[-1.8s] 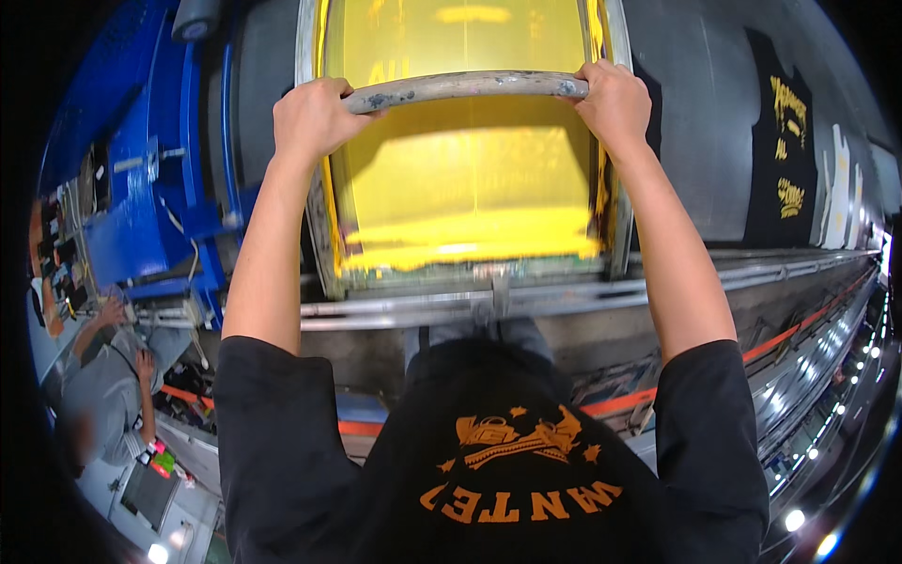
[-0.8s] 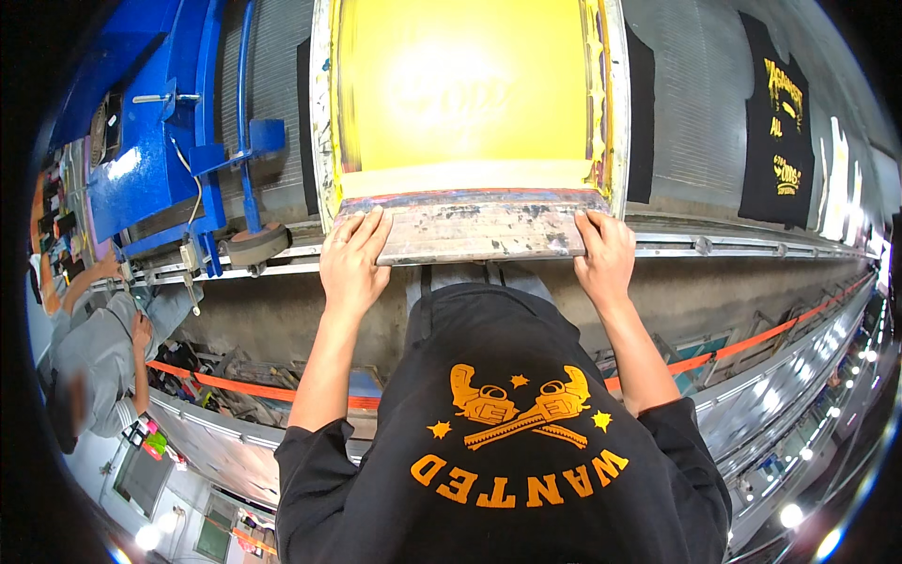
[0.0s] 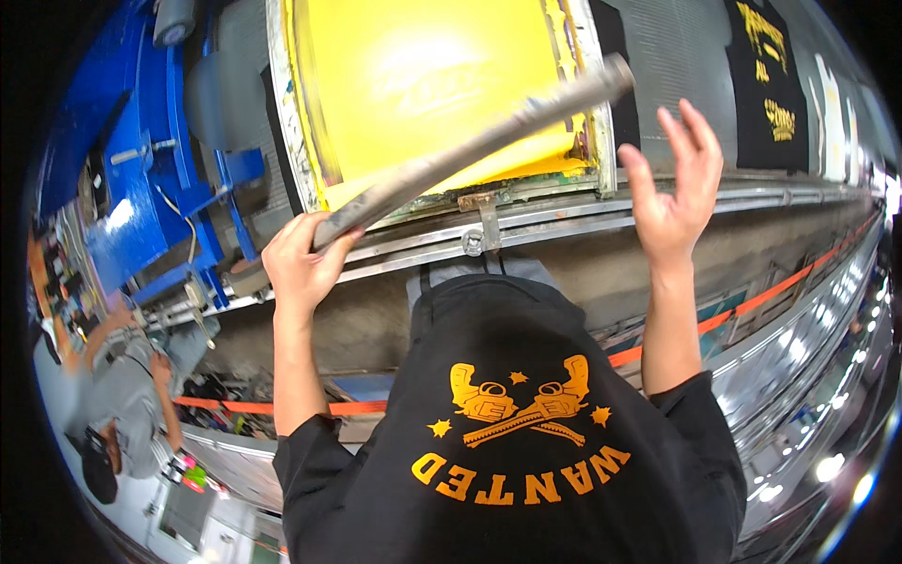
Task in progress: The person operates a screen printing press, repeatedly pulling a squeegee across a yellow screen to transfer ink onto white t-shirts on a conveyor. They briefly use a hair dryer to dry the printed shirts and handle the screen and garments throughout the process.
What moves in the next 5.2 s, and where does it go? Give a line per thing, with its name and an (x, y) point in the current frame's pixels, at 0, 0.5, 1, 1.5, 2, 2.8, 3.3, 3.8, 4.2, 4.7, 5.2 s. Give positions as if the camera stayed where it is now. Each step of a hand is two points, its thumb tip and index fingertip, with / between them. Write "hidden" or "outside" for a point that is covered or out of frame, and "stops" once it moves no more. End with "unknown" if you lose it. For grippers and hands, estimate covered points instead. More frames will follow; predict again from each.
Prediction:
wooden squeegee with yellow blade: (472, 152) (370, 50) (419, 55) (429, 109) (406, 102) (408, 103) (409, 104) (410, 104) (409, 105) (410, 105) (405, 112)
left hand: (352, 231)/(332, 216) (307, 175)/(332, 173) (332, 187)/(328, 178) (343, 176)/(307, 175) (332, 167)/(306, 164) (340, 162)/(314, 161) (345, 162)/(317, 161) (347, 161)/(320, 158) (345, 162)/(317, 162) stops
right hand: (631, 147)/(662, 113) (560, 229)/(565, 189) (587, 198)/(605, 158) (531, 205)/(524, 192) (482, 200)/(473, 185) (482, 198)/(472, 184) (479, 200)/(468, 185) (468, 212)/(454, 194) (483, 207)/(474, 195) (486, 205)/(474, 183) (474, 205)/(463, 184)

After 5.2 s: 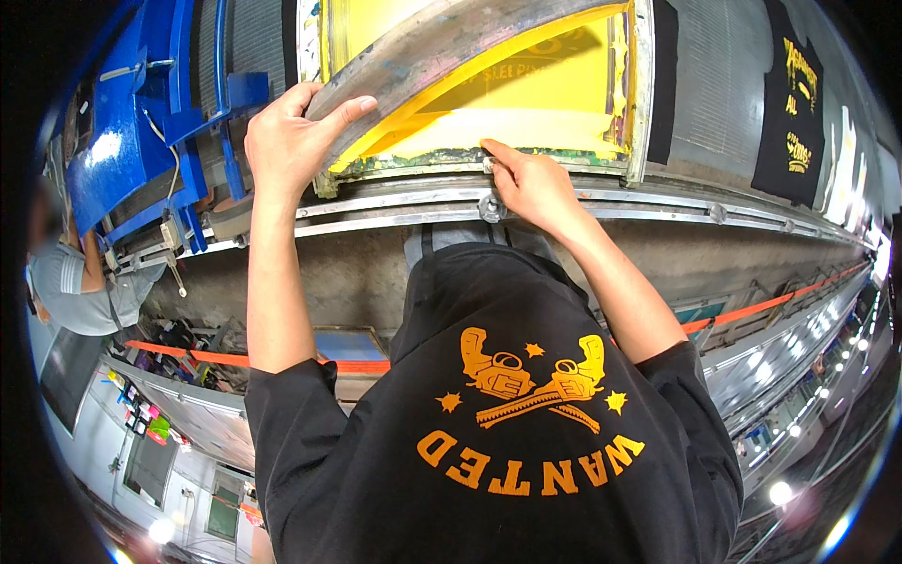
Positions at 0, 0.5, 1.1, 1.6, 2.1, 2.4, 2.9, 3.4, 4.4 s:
wooden squeegee with yellow blade: (451, 54) (455, 53) (455, 55) (452, 55) (448, 56) (451, 54) (459, 53) (497, 51) (485, 102)
left hand: (369, 101)/(333, 96) (373, 101)/(335, 94) (370, 104)/(333, 98) (361, 106)/(329, 98) (359, 111)/(325, 103) (359, 112)/(325, 103) (356, 114)/(320, 104) (372, 107)/(333, 97) (426, 112)/(387, 83)
right hand: (498, 169)/(489, 145) (495, 180)/(478, 151) (540, 182)/(507, 155) (586, 188)/(552, 155) (578, 202)/(573, 163) (592, 187)/(585, 156) (618, 198)/(620, 161) (624, 179)/(629, 153) (548, 106)/(576, 83)

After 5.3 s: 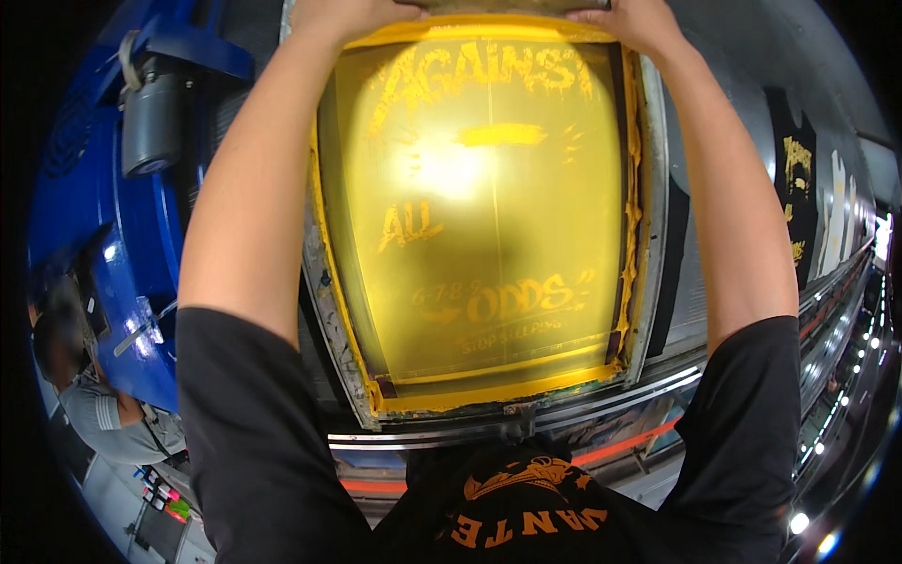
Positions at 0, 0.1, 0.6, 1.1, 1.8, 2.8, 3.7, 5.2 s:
wooden squeegee with yellow blade: (493, 17) (474, 31) (493, 219) (502, 380) (496, 389) (508, 267) outside (510, 338)
yellow-inked printing screen frame: (482, 190) (482, 190) (482, 190) (482, 190) (482, 190) (484, 167) (500, 168) (507, 154)
left hand: (416, 18)/(362, 3) (419, 14)/outside (445, 157)/(389, 140) (431, 397)/(416, 389) (461, 397)/(433, 377) (458, 302)/(405, 232) (426, 18)/outside (478, 350)/(475, 338)
right hand: (576, 17)/(611, 7) (573, 18)/(607, 3) (603, 150)/(634, 140) (576, 366)/(585, 367) (592, 373)/(607, 362) (663, 324)/(646, 331) (686, 336)/(655, 348) (699, 338)/(660, 333)

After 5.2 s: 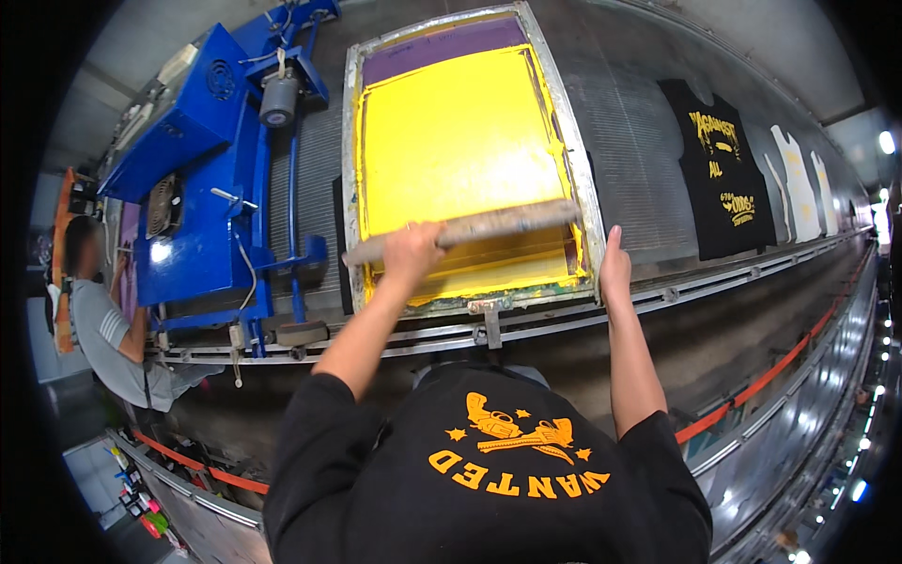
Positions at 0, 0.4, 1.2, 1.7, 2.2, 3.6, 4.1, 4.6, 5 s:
wooden squeegee with yellow blade: (465, 235) (470, 287) (347, 180) (504, 135) (753, 244) (740, 200) (758, 191) (760, 176) (760, 181)
yellow-inked printing screen frame: (465, 155) (454, 164) (495, 153) (674, 189) (801, 302) (757, 217) (773, 207) (780, 191) (777, 196)
left hand: (445, 249)/(441, 232) (451, 313)/(451, 289) (316, 184)/(352, 187) (506, 152)/(517, 164) (751, 215)/(752, 233) (742, 190)/(738, 202) (759, 182)/(755, 191) (760, 168)/(759, 176) (760, 173)/(761, 182)
right hand: (618, 229)/(600, 255) (608, 214)/(579, 230) (659, 259)/(637, 282) (727, 354)/(702, 350) (770, 423)/(759, 411) (749, 302)/(744, 310) (766, 279)/(756, 285) (780, 255)/(776, 264) (776, 257)/(769, 263)

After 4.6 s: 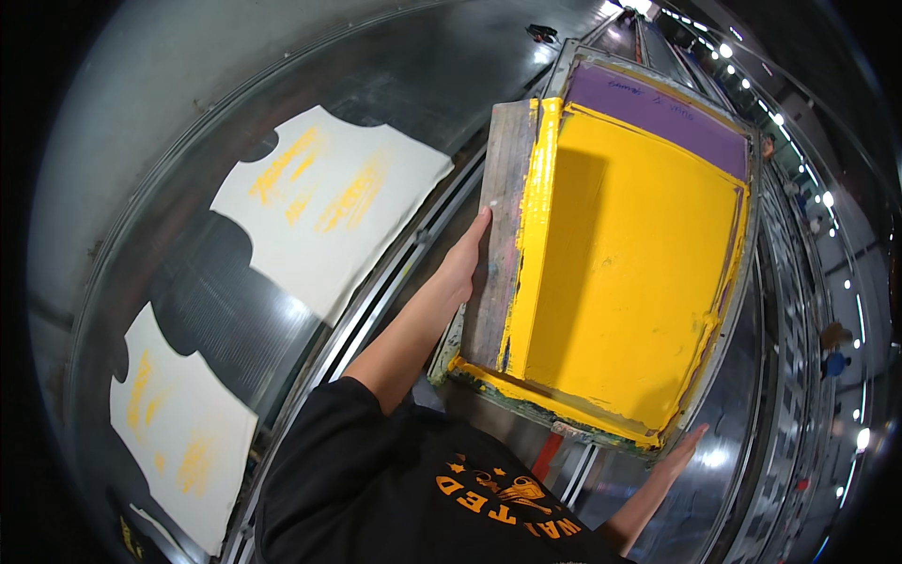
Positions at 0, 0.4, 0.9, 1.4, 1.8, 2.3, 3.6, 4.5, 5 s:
wooden squeegee with yellow blade: (513, 233) (535, 226) (527, 204) (496, 171) (505, 174) (513, 182) (512, 193) (498, 205) (501, 192)
yellow-inked printing screen frame: (627, 254) (638, 277) (612, 238) (554, 171) (530, 156) (505, 154) (520, 176) (537, 177) (534, 162)
left hand: (489, 210)/(515, 228) (518, 204)/(544, 226) (506, 188)/(528, 200) (472, 166)/(488, 174) (478, 168)/(490, 169) (488, 191)/(490, 197) (486, 190)/(487, 203) (475, 197)/(467, 225) (475, 253)/(474, 265)
right hand: (705, 432)/(699, 429) (690, 445)/(675, 441) (705, 354)/(676, 357) (681, 193)/(669, 209) (645, 150)/(638, 155) (602, 135)/(597, 141) (620, 155)/(618, 165) (651, 253)/(653, 269) (645, 246)/(647, 250)

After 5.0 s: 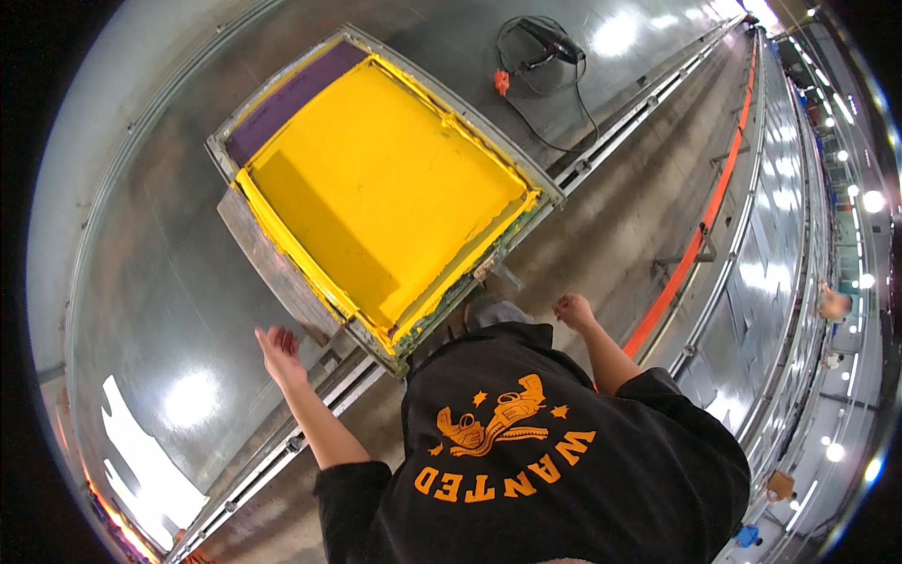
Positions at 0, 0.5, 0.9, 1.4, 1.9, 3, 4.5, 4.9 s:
black hair dryer with cord: (552, 45) (552, 45) (552, 45) (552, 45) (552, 45) (552, 45) (558, 43) (593, 16)
left hand: (255, 331)/(275, 326) (302, 396)/(309, 388) (337, 380)/(341, 375) (400, 229)/(412, 234) (505, 145)/(514, 154) (493, 73)/(474, 80) (548, 39)/(549, 39) (595, 17)/(590, 14)
right hand: (553, 303)/(557, 308) (562, 232)/(567, 256) (576, 257)/(585, 272) (616, 143)/(610, 153) (564, 82)/(564, 92) (563, 95)/(570, 101) (576, 50)/(560, 61) (615, 30)/(601, 38)

